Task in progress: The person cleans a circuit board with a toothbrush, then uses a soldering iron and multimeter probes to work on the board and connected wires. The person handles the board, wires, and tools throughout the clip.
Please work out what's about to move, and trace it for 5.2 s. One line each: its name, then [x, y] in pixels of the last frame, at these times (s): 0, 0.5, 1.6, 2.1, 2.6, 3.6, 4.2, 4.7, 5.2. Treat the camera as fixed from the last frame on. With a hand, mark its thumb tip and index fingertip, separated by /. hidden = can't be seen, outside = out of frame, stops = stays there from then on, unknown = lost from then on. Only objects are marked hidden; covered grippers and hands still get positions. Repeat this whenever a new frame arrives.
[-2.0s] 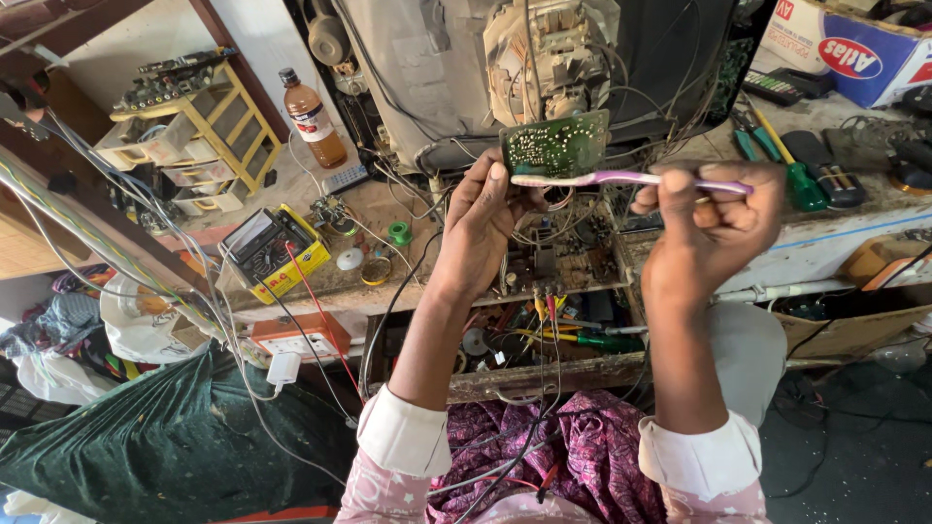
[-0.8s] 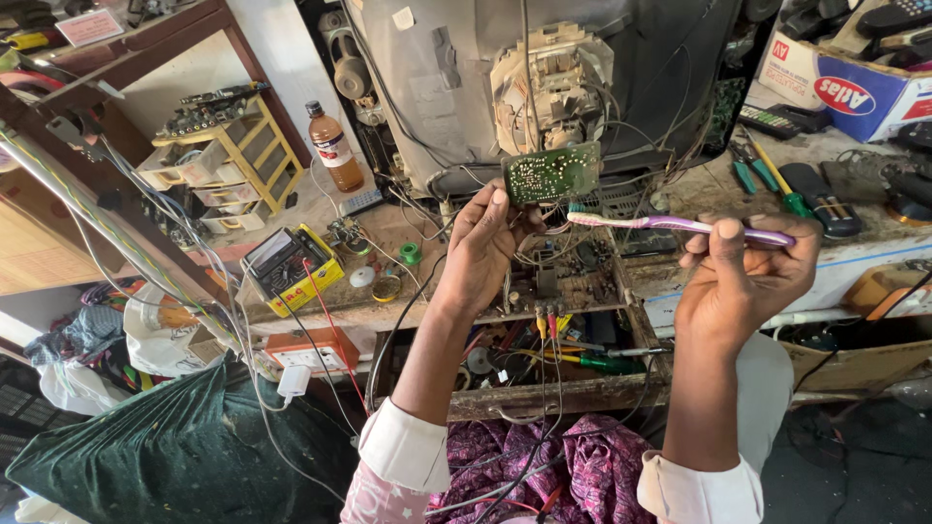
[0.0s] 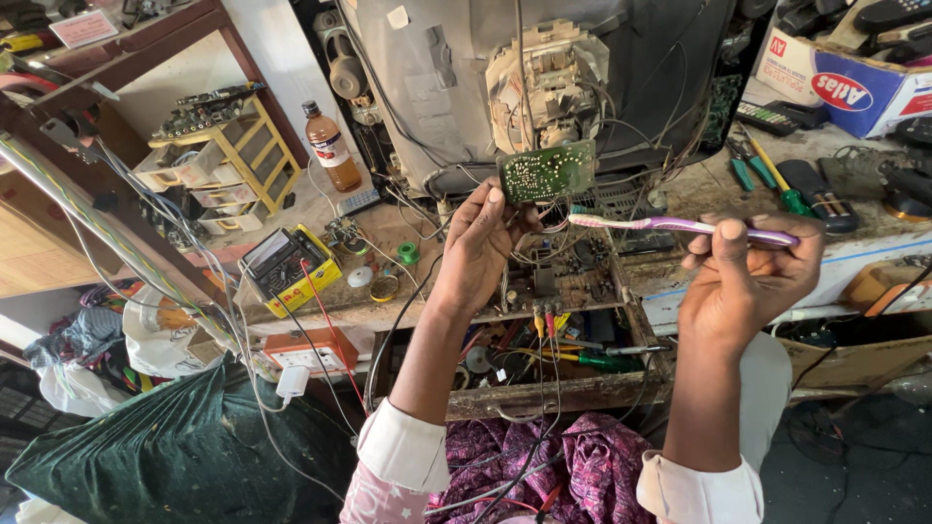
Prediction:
purple and white toothbrush: [680, 224] [732, 252] [613, 348] stops
black power cord with plug: [386, 338] [386, 338] [386, 338] [386, 338] [386, 338] [353, 462] [342, 502] outside [337, 467]
left hand: [494, 192]/[521, 186] [467, 211]/[484, 195] outside outside outside outside outside/[492, 504] outside/[574, 516] outside/[420, 503]
right hand: [731, 227]/[761, 232] [788, 247]/[825, 250] unknown

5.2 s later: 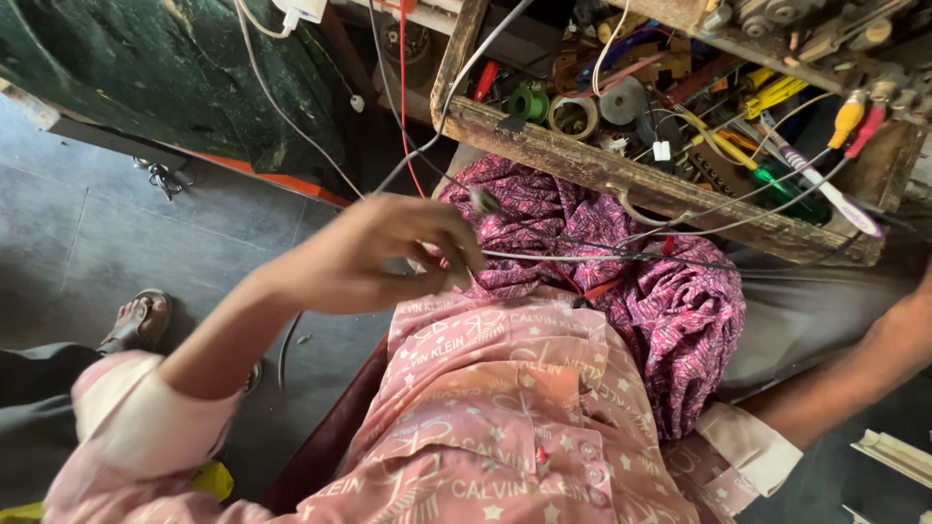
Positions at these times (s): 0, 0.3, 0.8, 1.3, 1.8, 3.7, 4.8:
black power cord with plug: [382, 186] [380, 268] [388, 223] [392, 181] [410, 193] [466, 29] [466, 29]
left hand: [444, 277]/[476, 263] [327, 143]/[339, 136] [353, 95]/[364, 73] [348, 25]/[339, 45] [372, 20]/[366, 34] outside outside
right hand: outside outside outside outside outside [898, 232]/[906, 232] [879, 231]/[887, 229]

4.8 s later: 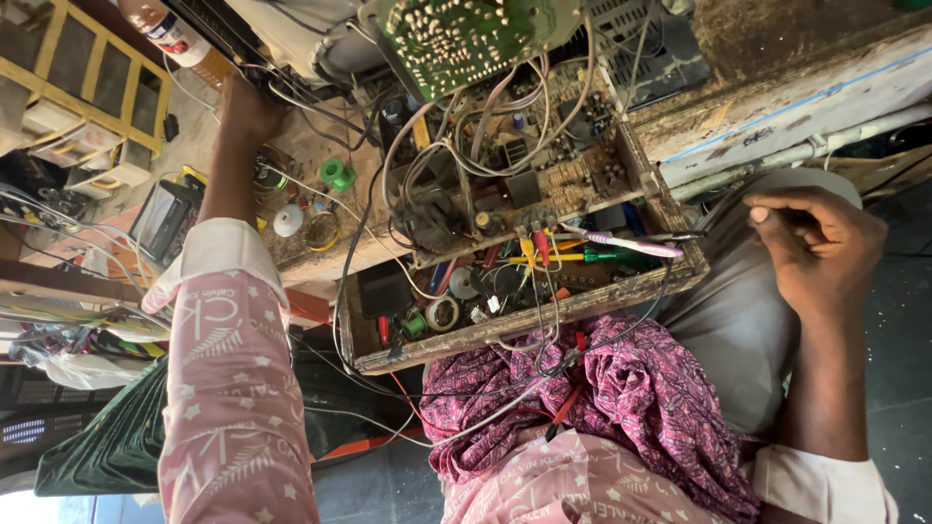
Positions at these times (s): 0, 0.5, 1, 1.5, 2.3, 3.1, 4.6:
right hand: [758, 208]/[760, 203] [758, 208]/[760, 202] [757, 201]/[753, 193] [752, 194]/[751, 183] [749, 192]/[747, 181] [754, 194]/[749, 182] [759, 194]/[758, 179]

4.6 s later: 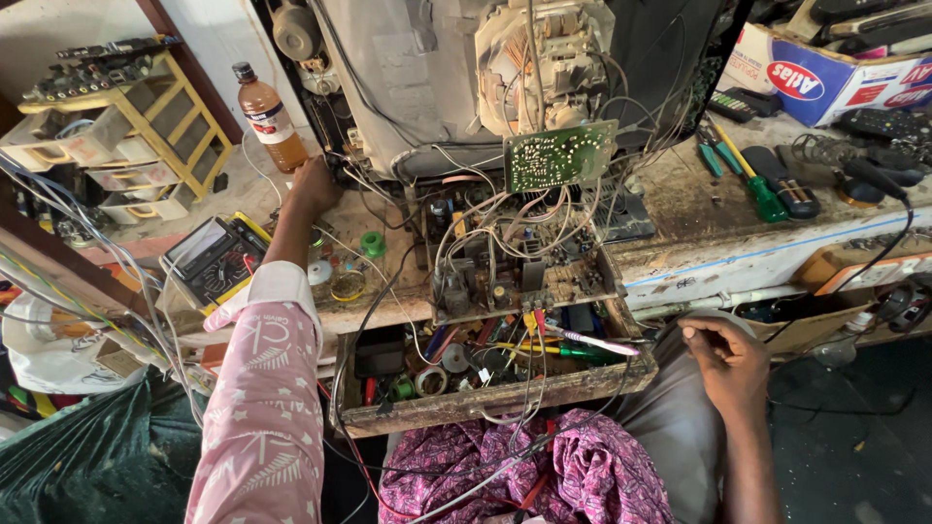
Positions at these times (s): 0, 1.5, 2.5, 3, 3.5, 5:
small grey remote control: hidden [296, 114] [308, 124] [313, 129] [312, 139] [310, 151]
left hand: [349, 175]/[342, 169] [307, 107]/[253, 81] [323, 110]/[291, 88] [321, 115]/[293, 91] [325, 118]/[294, 83] [318, 147]/[309, 116]
right hand: [688, 331]/[687, 320] [701, 328]/[703, 322] [700, 329]/[700, 321] [709, 325]/[710, 319] [447, 413]/[441, 412] [398, 426]/[384, 409]

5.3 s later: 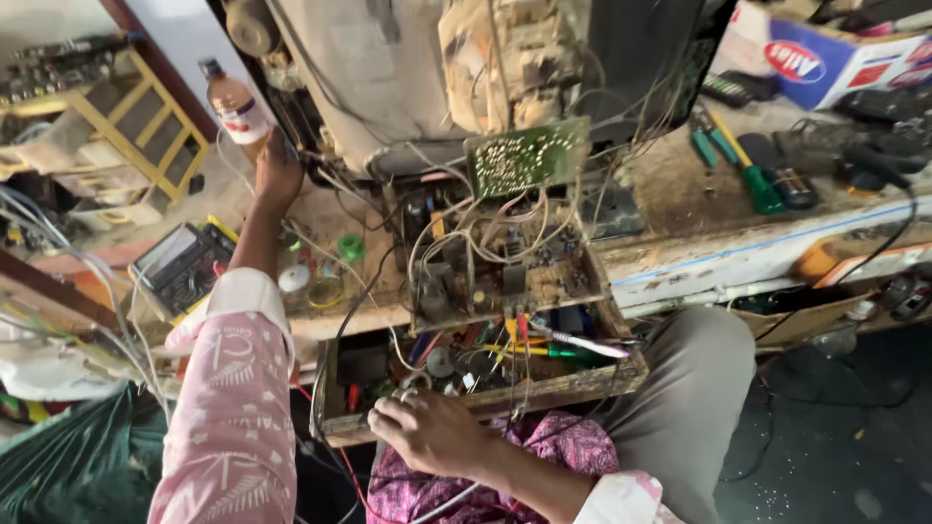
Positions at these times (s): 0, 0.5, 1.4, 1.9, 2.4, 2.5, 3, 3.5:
left hand: [296, 137]/[278, 102] [322, 157]/[313, 149] [326, 174]/[317, 170] [324, 172]/[318, 170] [325, 168]/[319, 164] [323, 169]/[317, 164] [321, 172]/[311, 151] [318, 173]/[317, 163]

